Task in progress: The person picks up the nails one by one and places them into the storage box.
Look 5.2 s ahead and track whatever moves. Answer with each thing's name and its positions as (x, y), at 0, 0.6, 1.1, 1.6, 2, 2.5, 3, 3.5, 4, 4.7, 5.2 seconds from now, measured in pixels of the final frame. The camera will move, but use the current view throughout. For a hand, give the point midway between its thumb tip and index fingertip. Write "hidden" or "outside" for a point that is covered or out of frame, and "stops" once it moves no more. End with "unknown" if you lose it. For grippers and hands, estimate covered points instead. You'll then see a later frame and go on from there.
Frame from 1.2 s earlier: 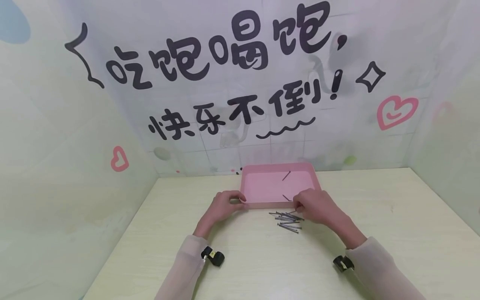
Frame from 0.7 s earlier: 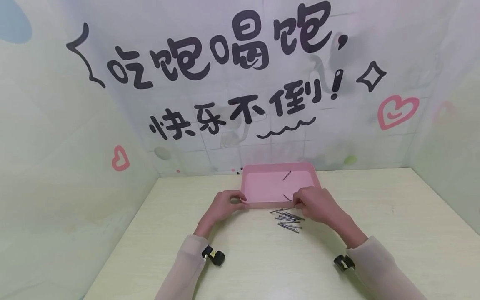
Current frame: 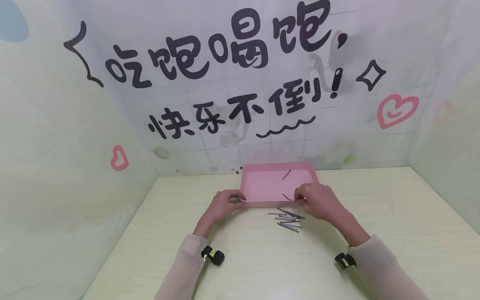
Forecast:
thin dark metal nail: (287, 203) (288, 194) (290, 190) (292, 194) hidden hidden hidden hidden hidden hidden hidden
right hand: (291, 201) (293, 195) (294, 191) (293, 189) (291, 193) (286, 209) (286, 219) (288, 221) (288, 218) (288, 211) (287, 206)

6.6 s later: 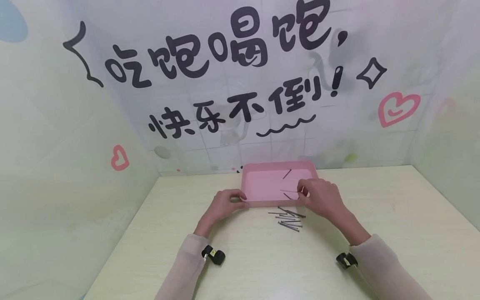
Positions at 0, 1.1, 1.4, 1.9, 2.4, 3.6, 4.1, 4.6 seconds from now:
thin dark metal nail: (289, 191) (291, 188) (291, 174) stops
thin dark metal nail: hidden hidden (292, 212) (292, 212) (291, 212) (292, 212) (292, 205) (291, 199)
right hand: (293, 194) (295, 191) (294, 190) (290, 201) (295, 215) (298, 213) (297, 205) (294, 201)

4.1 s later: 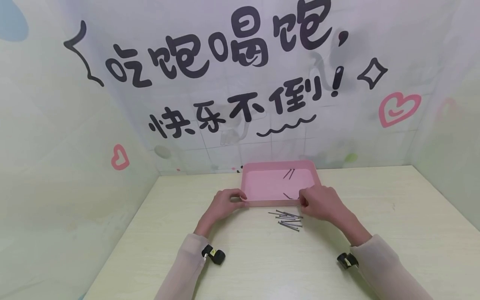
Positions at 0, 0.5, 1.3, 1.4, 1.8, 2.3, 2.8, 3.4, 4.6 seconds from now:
thin dark metal nail: (292, 206) (291, 199) (290, 190) (291, 189) (292, 187) (292, 192) (306, 179) stops
right hand: (297, 206) (294, 201) (295, 194) (296, 193) (296, 191) (294, 194) (292, 206) (294, 218) (299, 213)

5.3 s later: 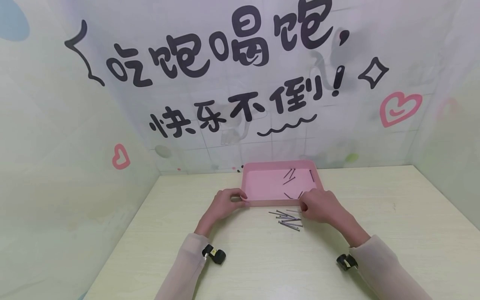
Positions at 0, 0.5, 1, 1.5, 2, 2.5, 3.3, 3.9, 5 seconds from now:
thin dark metal nail: (293, 211) (293, 209) (293, 208) (292, 206) (292, 203) (292, 200) (292, 195) (292, 192) (294, 189)
right hand: (299, 211) (299, 210) (298, 210) (297, 208) (295, 205) (293, 203) (294, 198) (295, 196) (297, 193)

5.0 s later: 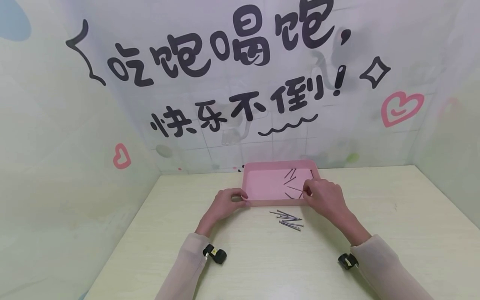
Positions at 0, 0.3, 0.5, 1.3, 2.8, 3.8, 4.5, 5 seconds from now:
right hand: (298, 192) (297, 192) (297, 193) (291, 216) (293, 219) stops

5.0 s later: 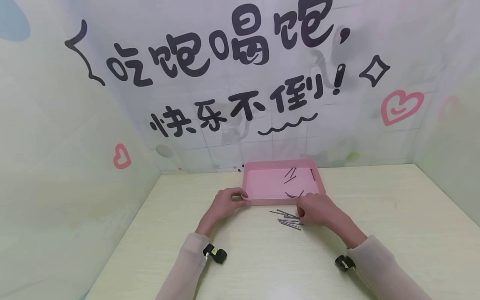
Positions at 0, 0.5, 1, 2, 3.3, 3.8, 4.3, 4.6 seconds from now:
thin dark metal nail: (292, 217) (292, 217) (290, 208) (292, 191) (293, 187) (295, 192) stops
right hand: (297, 218) (296, 217) (293, 211) (295, 196) (296, 191) (297, 191) (291, 203) (294, 217)

